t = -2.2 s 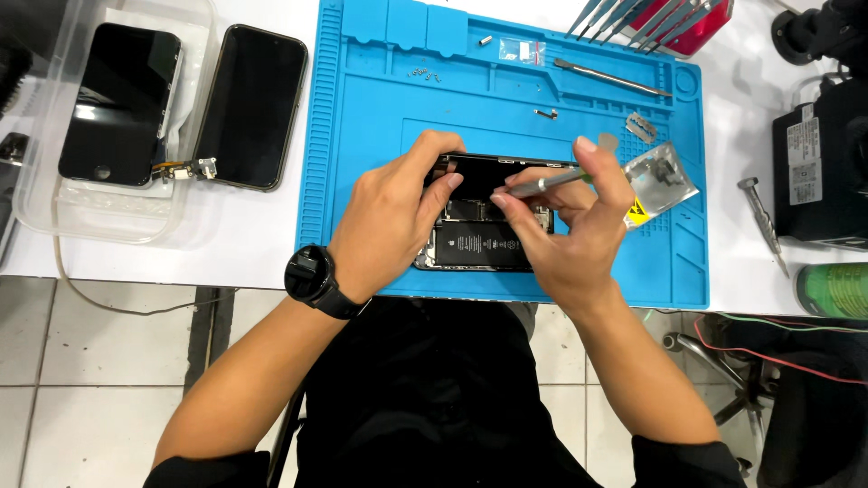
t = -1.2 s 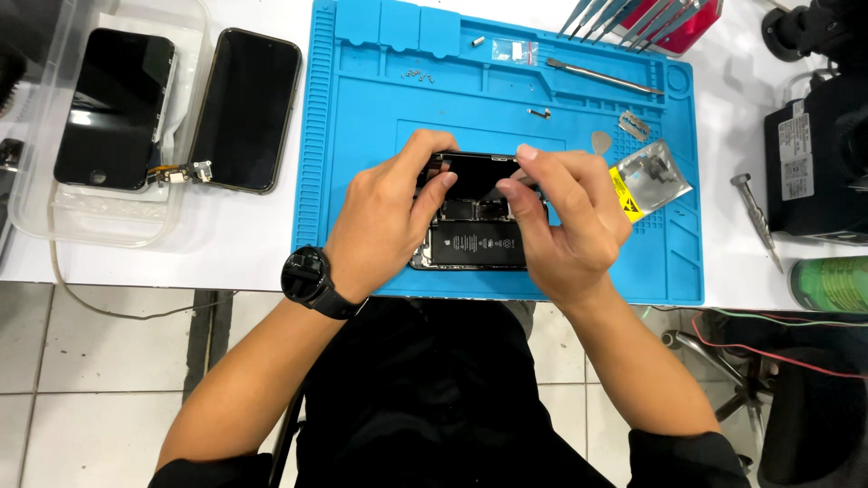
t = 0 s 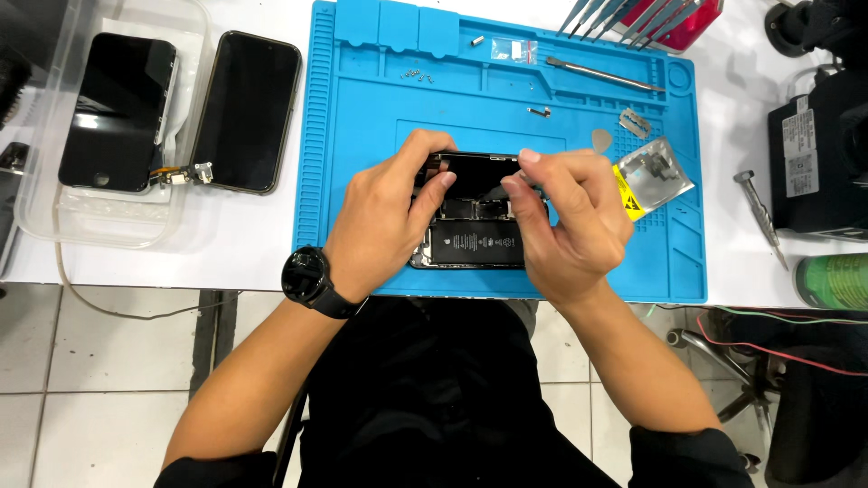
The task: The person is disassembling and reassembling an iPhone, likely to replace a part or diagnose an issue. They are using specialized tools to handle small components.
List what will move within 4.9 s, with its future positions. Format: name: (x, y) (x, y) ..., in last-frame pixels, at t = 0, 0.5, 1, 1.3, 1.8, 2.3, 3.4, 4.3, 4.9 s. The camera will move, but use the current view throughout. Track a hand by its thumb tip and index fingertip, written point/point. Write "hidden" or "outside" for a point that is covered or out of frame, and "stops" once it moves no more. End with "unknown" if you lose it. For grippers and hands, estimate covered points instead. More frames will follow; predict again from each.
silver screwdriver with green cap: (517, 180) (507, 177) (520, 183) (526, 185) (515, 191) (640, 205) (582, 206) (631, 175) (641, 186)
right hand: (511, 172)/(529, 158) (495, 178)/(516, 155) (547, 170)/(544, 144) (552, 178)/(551, 149) (491, 200)/(533, 165) (587, 211)/(612, 199) (539, 211)/(554, 201) (593, 186)/(603, 185) (603, 193)/(608, 189)

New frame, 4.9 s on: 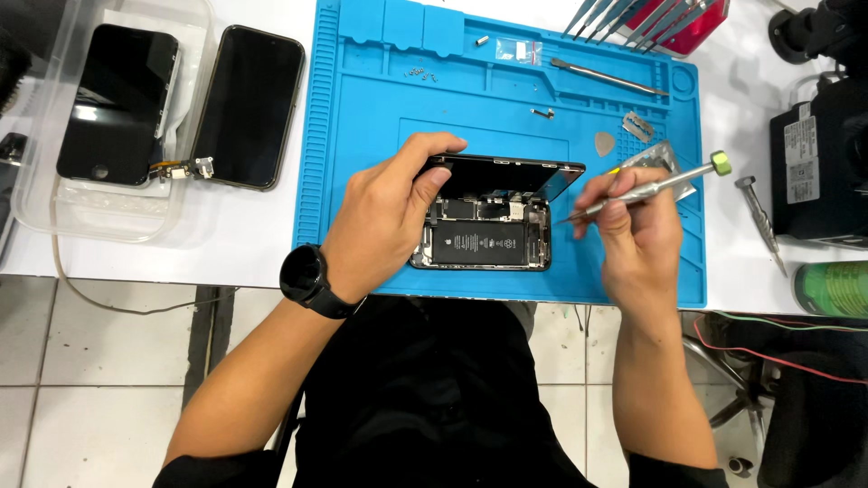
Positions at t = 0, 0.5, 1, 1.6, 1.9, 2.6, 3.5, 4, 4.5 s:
silver screwdriver with green cap: (644, 191) (505, 189) (500, 191) (485, 200) (482, 205) (480, 211) (470, 209) (553, 187) (606, 208)
left hand: (440, 167)/(459, 150) (422, 169)/(443, 155) stops
right hand: (606, 198)/(611, 193) (470, 209)/(544, 141) (467, 209)/(532, 148) (465, 200)/(487, 162) (459, 204)/(482, 165) (454, 204)/(471, 179) (475, 205)/(471, 172) (527, 191)/(631, 125) (607, 217)/(666, 139)

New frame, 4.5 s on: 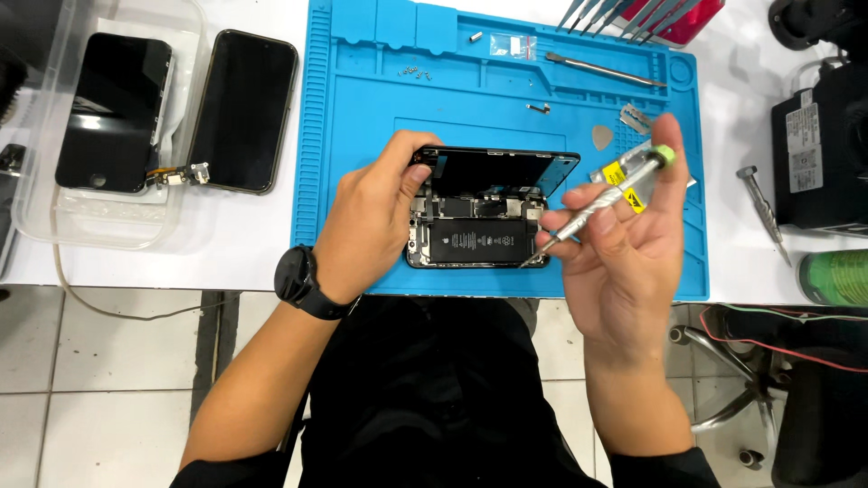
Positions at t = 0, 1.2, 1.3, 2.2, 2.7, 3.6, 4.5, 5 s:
opened iPhone with raised screen: (483, 207) (490, 209) (488, 207) (459, 210) stops
silver screwdriver with green cap: (601, 202) (735, 279) (754, 290) (485, 193) (485, 193) (463, 190) (452, 198) (451, 203)
right hand: (601, 211)/(661, 131) (715, 258)/(709, 269) (716, 271)/(707, 268) (463, 200)/(515, 157) (461, 201)/(515, 157) (457, 180)/(476, 158) (449, 197)/(466, 182) (429, 228)/(455, 183)

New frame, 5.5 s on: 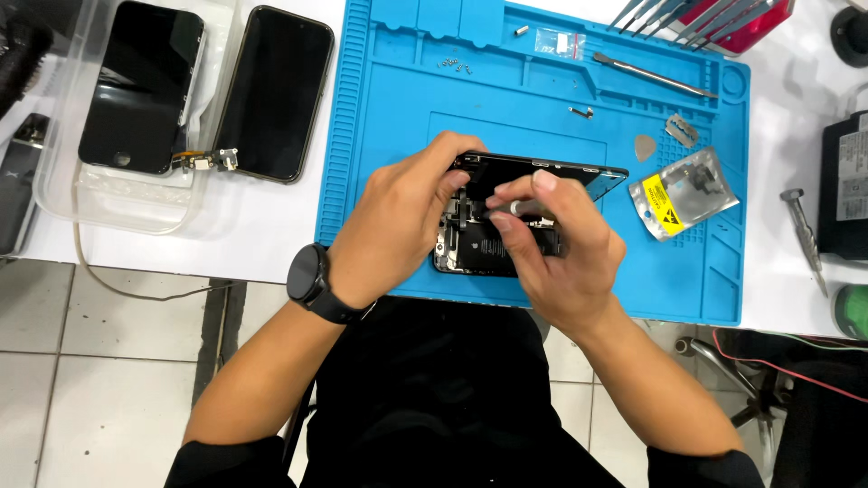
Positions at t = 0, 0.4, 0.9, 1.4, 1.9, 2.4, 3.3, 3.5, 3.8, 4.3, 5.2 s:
opened iPhone with raised screen: (505, 218) (513, 205) (527, 187) (512, 191) (476, 203) (467, 206) (466, 220) (466, 224) (463, 225) (463, 225) (476, 219)
silver screwdriver with green cap: (521, 207) (612, 179) (604, 185) (579, 190) (490, 189) (483, 194) hidden hidden hidden hidden hidden
left hand: (462, 169)/(476, 165) (463, 175)/(473, 169) (464, 157)/(484, 144) (467, 156)/(479, 154) (443, 175)/(473, 162) (436, 172)/(467, 164) (437, 166)/(466, 168) (437, 172)/(467, 165) (444, 173)/(464, 168) (442, 172)/(466, 167) (452, 174)/(467, 166)
right hand: (503, 212)/(537, 186) (593, 190)/(695, 138) (581, 201)/(684, 149) (557, 200)/(645, 156) (480, 210)/(525, 158) (478, 203)/(518, 166) (516, 216)/(498, 228) (487, 200)/(487, 209) (448, 227)/(498, 189) (462, 200)/(518, 199) (460, 211)/(534, 188)

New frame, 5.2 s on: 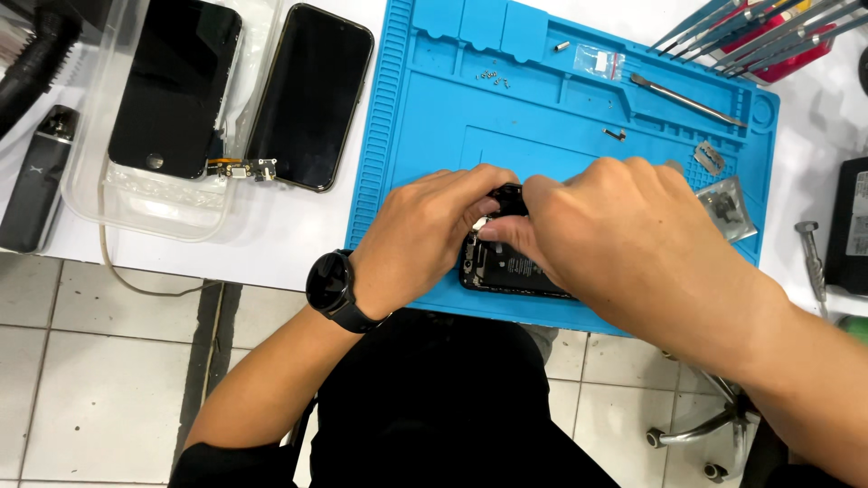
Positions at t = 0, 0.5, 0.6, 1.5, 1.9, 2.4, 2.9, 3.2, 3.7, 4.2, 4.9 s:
opened iPhone with raised screen: (514, 249) (508, 246) (507, 245) (531, 242) (543, 239) (555, 239) stops
silver screwdriver with green cap: hidden (506, 235) (513, 236) (596, 247) (762, 277) (682, 262) (715, 286) (654, 348) (610, 340) (622, 343) (595, 342)
left hand: (493, 202)/(509, 196) (460, 209)/(494, 211) (489, 197)/(508, 198) (490, 199)/(505, 199) (494, 201)/(509, 195) (497, 192)/(512, 190) stops
right hand: (496, 237)/(571, 219) (550, 230)/(528, 225) (496, 263)/(526, 214) (579, 244)/(600, 253) (745, 278)/(826, 244) (682, 256)/(734, 258) (726, 277)/(780, 279) (645, 313)/(630, 285) (603, 314)/(562, 247) (604, 315)/(564, 253) (584, 316)/(562, 242)

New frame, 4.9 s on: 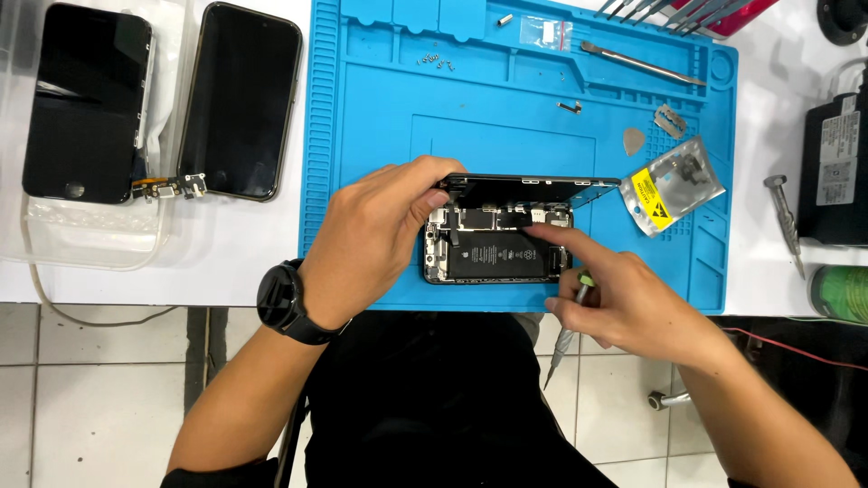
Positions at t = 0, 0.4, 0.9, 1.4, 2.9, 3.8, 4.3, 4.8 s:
opened iPhone with raised screen: (503, 230) (501, 229) (502, 230) (502, 231) (492, 233) (486, 233) (476, 235) (467, 240)
silver screwdriver with green cap: (567, 329) (569, 328) (568, 325) (567, 323) (551, 224) (520, 216) (493, 226) hidden
right hand: (554, 303)/(526, 230) (565, 299)/(524, 236) (557, 292)/(524, 237) (552, 288)/(527, 237) (532, 218)/(550, 214) (506, 205)/(519, 202) (486, 230)/(515, 210) (477, 223)/(555, 227)

